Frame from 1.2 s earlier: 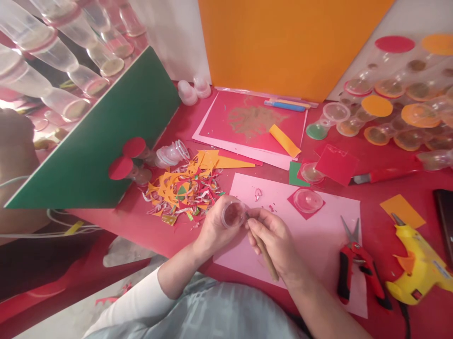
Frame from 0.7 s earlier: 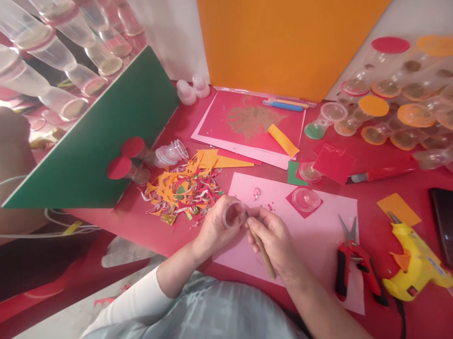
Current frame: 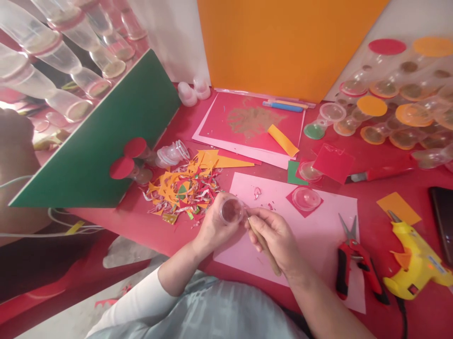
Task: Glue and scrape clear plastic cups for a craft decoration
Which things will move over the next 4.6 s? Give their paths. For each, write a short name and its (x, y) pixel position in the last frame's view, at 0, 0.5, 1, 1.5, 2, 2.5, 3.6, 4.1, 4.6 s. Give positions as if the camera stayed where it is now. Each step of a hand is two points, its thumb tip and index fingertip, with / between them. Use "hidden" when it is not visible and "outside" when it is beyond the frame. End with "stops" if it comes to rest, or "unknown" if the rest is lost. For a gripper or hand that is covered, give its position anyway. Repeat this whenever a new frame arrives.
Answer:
clear plastic cup piece: (231, 211) (233, 213) (239, 221) (239, 223) (241, 229) (239, 227) (238, 227) (243, 233) (238, 226)
slim tan craft knife: (265, 248) (262, 247) (268, 236) (268, 246) stops
left hand: (243, 214)/(237, 206) (243, 214)/(239, 208) (243, 219)/(245, 213) (244, 219)/(247, 214) (246, 223)/(250, 217) (249, 225)/(249, 219) (244, 224)/(246, 219) (245, 227)/(251, 218) (244, 225)/(244, 216)
right hand: (247, 217)/(244, 221) (245, 216)/(244, 221) (243, 215)/(252, 217) (249, 217)/(251, 219) (249, 222)/(254, 221) (251, 224)/(255, 222) (248, 220)/(251, 222) (250, 222)/(254, 224) (251, 220)/(251, 221)

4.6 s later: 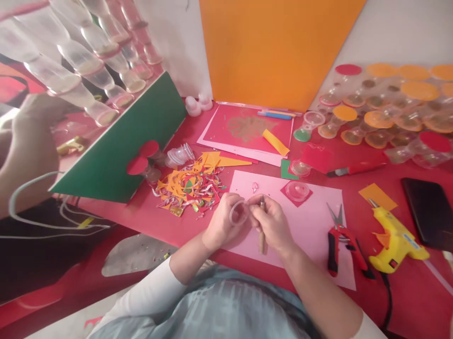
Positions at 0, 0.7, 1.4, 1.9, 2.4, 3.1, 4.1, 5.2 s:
clear plastic cup piece: (239, 213) (245, 219) (250, 225) (241, 219) (234, 212) (239, 208) (247, 207) (245, 203)
slim tan craft knife: (263, 229) (265, 234) (257, 226) (250, 220) (245, 216) (260, 222) (269, 215) (267, 214)
left hand: (243, 213)/(244, 203) (245, 220)/(250, 207) (255, 235)/(253, 205) (239, 221)/(250, 193) (229, 218)/(244, 192) (240, 210)/(249, 191) (248, 204)/(254, 196) (249, 200)/(249, 194)

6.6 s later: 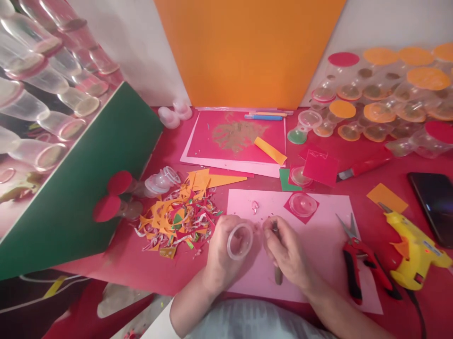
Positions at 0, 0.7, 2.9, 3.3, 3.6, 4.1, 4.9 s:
clear plastic cup piece: (241, 241) (217, 236) (252, 249) (253, 249) (254, 249) (252, 244) (254, 247)
slim tan craft knife: (277, 254) (257, 246) (241, 209) stops
left hand: (249, 232)/(247, 229) (228, 230)/(219, 221) (264, 243)/(259, 232) (263, 245)/(260, 234) (262, 243)/(261, 234) (262, 237)/(260, 232) (261, 241)/(260, 244)
right hand: (259, 226)/(264, 236) (236, 216)/(247, 223) unknown

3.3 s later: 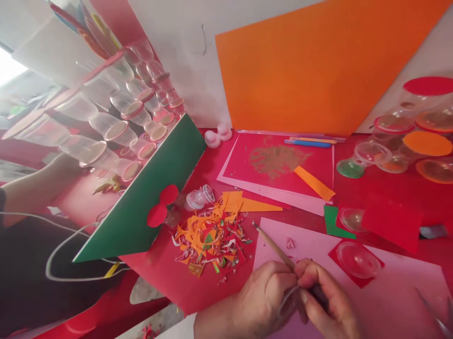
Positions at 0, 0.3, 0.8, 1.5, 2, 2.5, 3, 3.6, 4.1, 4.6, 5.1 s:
clear plastic cup piece: (290, 299) (291, 300) (289, 292) (290, 296) (283, 284) (291, 294) (284, 287) (282, 277) (292, 299) (293, 301) (293, 308)
left hand: (303, 299)/(300, 283) (302, 295)/(301, 284) (303, 288)/(300, 281) (299, 289)/(298, 293) (307, 284)/(295, 300) (300, 284)/(299, 274) (304, 287)/(295, 277) (298, 278)/(289, 267) (297, 291)/(305, 266) (298, 295)/(307, 267) (297, 298)/(312, 273)

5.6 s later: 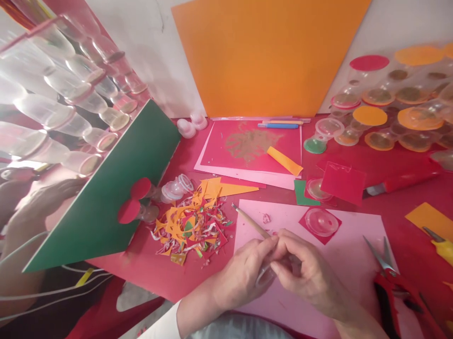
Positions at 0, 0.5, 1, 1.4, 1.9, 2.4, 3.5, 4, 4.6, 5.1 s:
clear plastic cup piece: (265, 273) (264, 269) (264, 268) (264, 269) (264, 269) (265, 269) (267, 270) (265, 268) (260, 260) (253, 264)
left hand: (271, 268)/(277, 239) (268, 265)/(274, 234) (271, 265)/(273, 232) (269, 263)/(274, 233) (267, 263)/(273, 232) (275, 270)/(273, 232) (269, 264)/(273, 232) (271, 265)/(272, 232) (273, 264)/(265, 222) (268, 271)/(264, 229)
right hand: (276, 260)/(279, 271) (274, 254)/(280, 266) (276, 255)/(274, 258) (274, 258)/(278, 263) (277, 257)/(274, 260) (275, 255)/(270, 250) (275, 259)/(273, 264) (276, 255)/(272, 254) (274, 238)/(272, 246) (272, 255)/(276, 276)

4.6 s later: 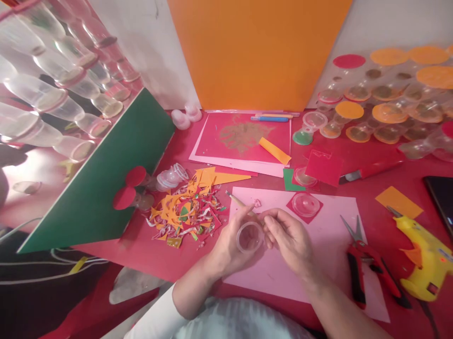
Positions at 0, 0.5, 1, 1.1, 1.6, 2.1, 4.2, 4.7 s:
clear plastic cup piece: (250, 236) (244, 239) (238, 239) (233, 236) (213, 220) (226, 228) (231, 216) (231, 221)
left hand: (262, 241)/(255, 204) (257, 246)/(254, 209) (253, 258)/(252, 227) (250, 256)/(246, 222) (210, 232)/(223, 205) (227, 253)/(225, 207) (238, 226)/(233, 202) (247, 228)/(235, 207)
right hand: (263, 216)/(261, 225) (260, 230)/(263, 248) (258, 232)/(261, 252) (252, 234)/(256, 252) (241, 254)/(233, 256) (238, 246)/(234, 243) unknown

